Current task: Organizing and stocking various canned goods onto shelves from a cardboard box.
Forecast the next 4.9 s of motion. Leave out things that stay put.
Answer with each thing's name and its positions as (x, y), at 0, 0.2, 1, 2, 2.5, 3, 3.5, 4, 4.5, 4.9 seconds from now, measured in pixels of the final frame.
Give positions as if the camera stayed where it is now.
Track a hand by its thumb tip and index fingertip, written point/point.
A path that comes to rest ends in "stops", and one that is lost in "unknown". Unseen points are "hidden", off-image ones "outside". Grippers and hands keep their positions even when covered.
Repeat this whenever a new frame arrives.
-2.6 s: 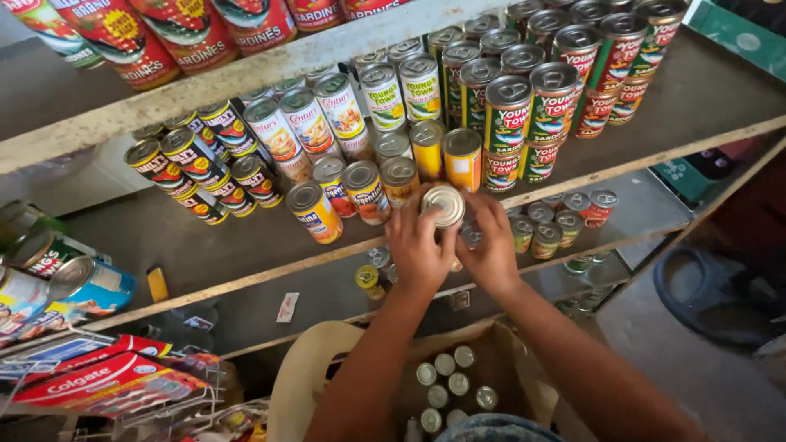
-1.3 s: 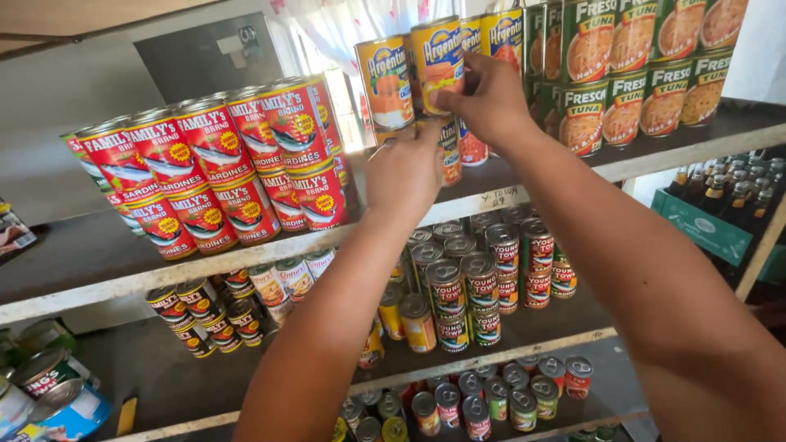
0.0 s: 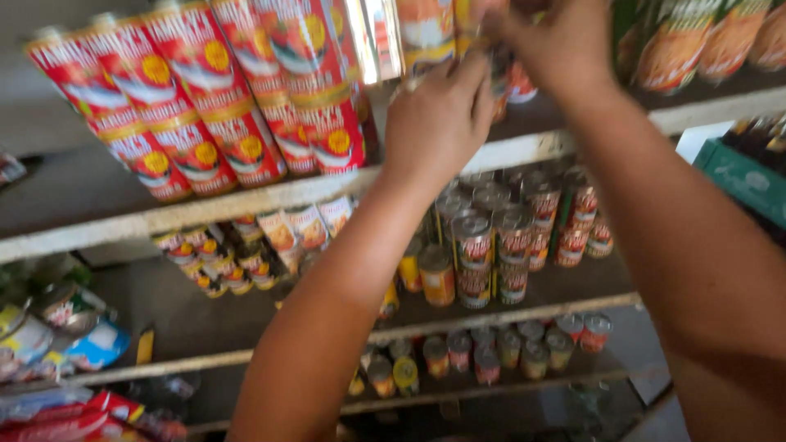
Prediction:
yellow and orange Argentina can: (280, 333) (280, 333) (280, 333) (280, 333) (280, 333) (280, 333) (283, 314) (271, 299) (285, 306) (293, 311)
yellow Argentina corned beef can: (307, 306) (307, 306) (307, 306) (307, 306) (307, 306) (307, 306) (307, 306) (309, 292) (279, 307) (411, 329)
yellow Argentina meat loaf can: (388, 298) (388, 298) (339, 306) (346, 313) (354, 341) (410, 320) (412, 301) (378, 300) (370, 308) (373, 302)
left hand: (485, 79)/(479, 67) (465, 132)/(463, 124) (348, 327)/(333, 308) (356, 330)/(331, 309) (359, 359)/(320, 340) (312, 326)/(287, 312) (319, 314)/(276, 300) (332, 290)/(316, 270) (319, 291)/(294, 284) (420, 312)/(402, 292)

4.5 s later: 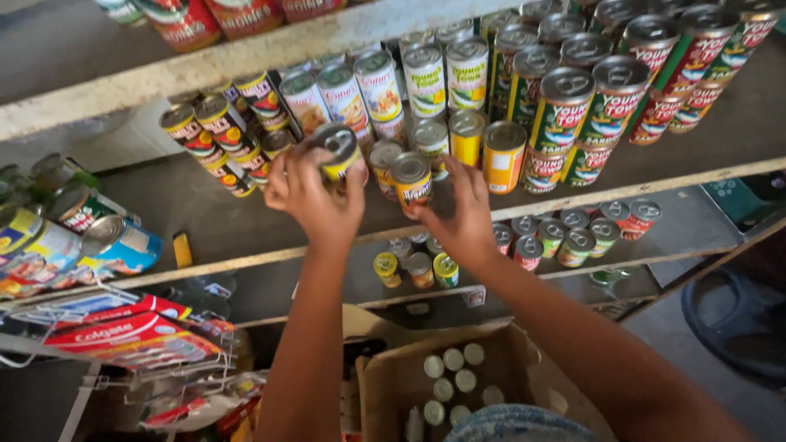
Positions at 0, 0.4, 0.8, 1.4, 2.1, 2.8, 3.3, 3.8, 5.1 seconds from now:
yellow Argentina corned beef can: (339, 157) (509, 182) (589, 180) (598, 176) (610, 176) (604, 180) (600, 182) (650, 158) hidden
yellow Argentina corned beef can: (465, 139) (465, 139) (465, 139) (465, 139) (465, 139) (473, 122) (493, 138) (514, 154) outside
yellow Argentina meat loaf can: (504, 156) (504, 156) (523, 137) (527, 145) (519, 149) hidden hidden (486, 145) (486, 145)
left hand: (361, 161)/(332, 151) (490, 176)/(469, 154) (536, 159)/(515, 128) (531, 156)/(502, 142) (526, 165)/(495, 143) (504, 138)/(480, 104) (522, 140)/(509, 108) (543, 176)/(531, 143) outside
right hand: (417, 209)/(446, 154) (468, 227)/(490, 180) (540, 210)/(561, 187) (544, 206)/(561, 186) (548, 208)/(565, 182) (542, 212)/(555, 187) (542, 215)/(557, 186) (570, 197)/(596, 167) outside

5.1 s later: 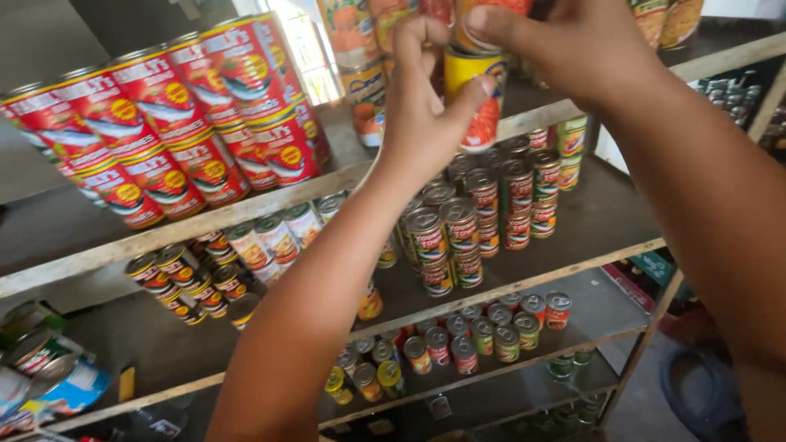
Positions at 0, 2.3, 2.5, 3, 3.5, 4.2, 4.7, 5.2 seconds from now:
yellow Argentina corned beef can: (489, 21) outside (496, 30) (480, 65) (480, 66) (484, 66) (484, 69) (481, 74)
yellow Argentina corned beef can: (474, 96) (441, 38) (419, 33) outside outside outside stops
left hand: (488, 80)/(443, 32) (451, 32)/(413, 5) (418, 25)/(391, 2) outside outside (499, 2)/outside (497, 5)/outside outside
right hand: (478, 21)/(485, 1) outside (482, 62)/outside (465, 62)/(465, 20) (455, 65)/(474, 19) (473, 36)/(472, 13) (477, 49)/(514, 15) (486, 50)/(495, 48)

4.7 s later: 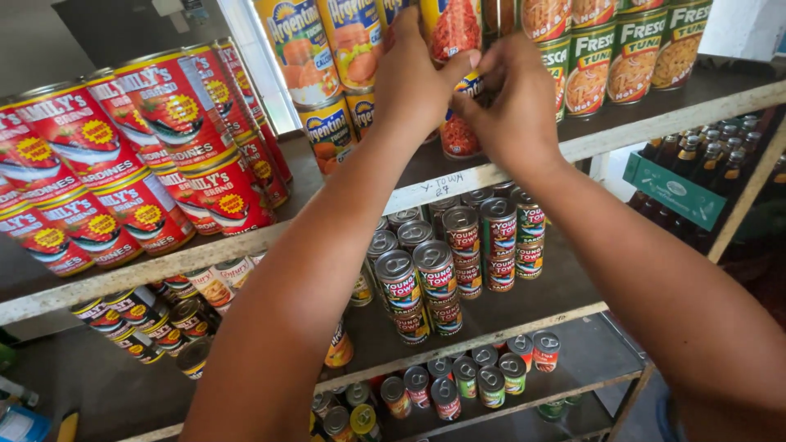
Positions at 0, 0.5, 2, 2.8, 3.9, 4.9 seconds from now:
yellow Argentina meat loaf can: hidden hidden hidden hidden (288, 364) (309, 369)
yellow Argentina corned beef can: (452, 27) (458, 28) (468, 40) hidden hidden hidden
yellow Argentina meat loaf can: (339, 346) (339, 346) (339, 346) hidden (328, 351) (291, 331)
left hand: (476, 52)/(418, 4) (481, 45)/outside (480, 54)/(431, 28) (326, 321)/(322, 301) (322, 376)/(279, 354) (339, 378)/(304, 350)
right hand: (454, 97)/(491, 66) (465, 98)/(474, 96) (465, 105)/(477, 102) (370, 315)/(372, 311) (341, 381)/(349, 339) (311, 352)/(313, 310)

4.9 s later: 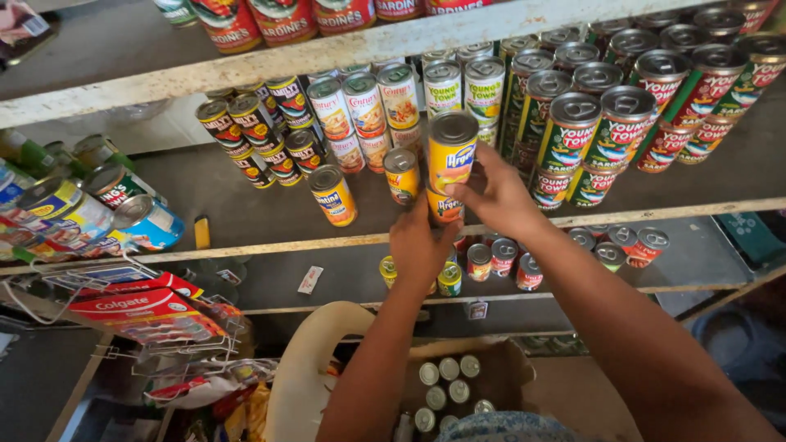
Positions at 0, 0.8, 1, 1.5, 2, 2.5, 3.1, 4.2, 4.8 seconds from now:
yellow Argentina meat loaf can: (446, 204) (449, 202) (465, 199) (664, 101) outside outside outside outside hidden
yellow Argentina meat loaf can: (452, 152) (445, 152) (463, 146) outside outside outside outside hidden hidden
left hand: (461, 223)/(428, 191) (469, 218)/(437, 190) (476, 216)/(444, 183) (668, 146)/(608, 57) outside outside outside outside (542, 113)/(543, 106)
right hand: (449, 188)/(454, 146) (447, 193)/(456, 141) (463, 195)/(486, 141) (691, 57)/outside outside outside outside unknown

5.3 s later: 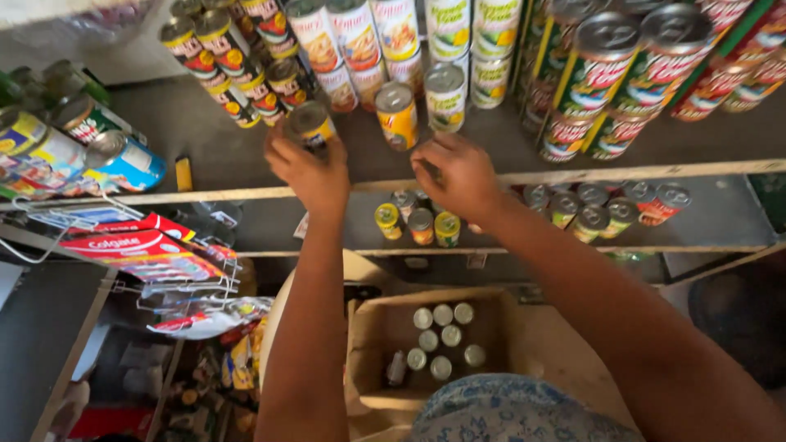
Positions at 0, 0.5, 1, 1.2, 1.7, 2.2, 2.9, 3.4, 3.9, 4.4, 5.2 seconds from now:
yellow and orange Argentina can: (313, 130) (355, 132) (417, 134) (467, 113) hidden outside outside outside outside outside hidden
small yellow pull-tab can: (397, 117) (397, 117) (397, 117) (397, 117) hidden hidden hidden (397, 77) (421, 92) stops
left hand: (331, 140)/(284, 118) (379, 158)/(334, 128) (428, 158)/(388, 121) (470, 147)/(427, 94) unknown
right hand: (417, 164)/(420, 158) (405, 166)/(408, 148) (419, 165)/(431, 118) (461, 154)/(486, 92) outside outside outside (444, 120)/(445, 79) (428, 134)/(445, 79) (412, 138)/(434, 102) (425, 134)/(440, 87)

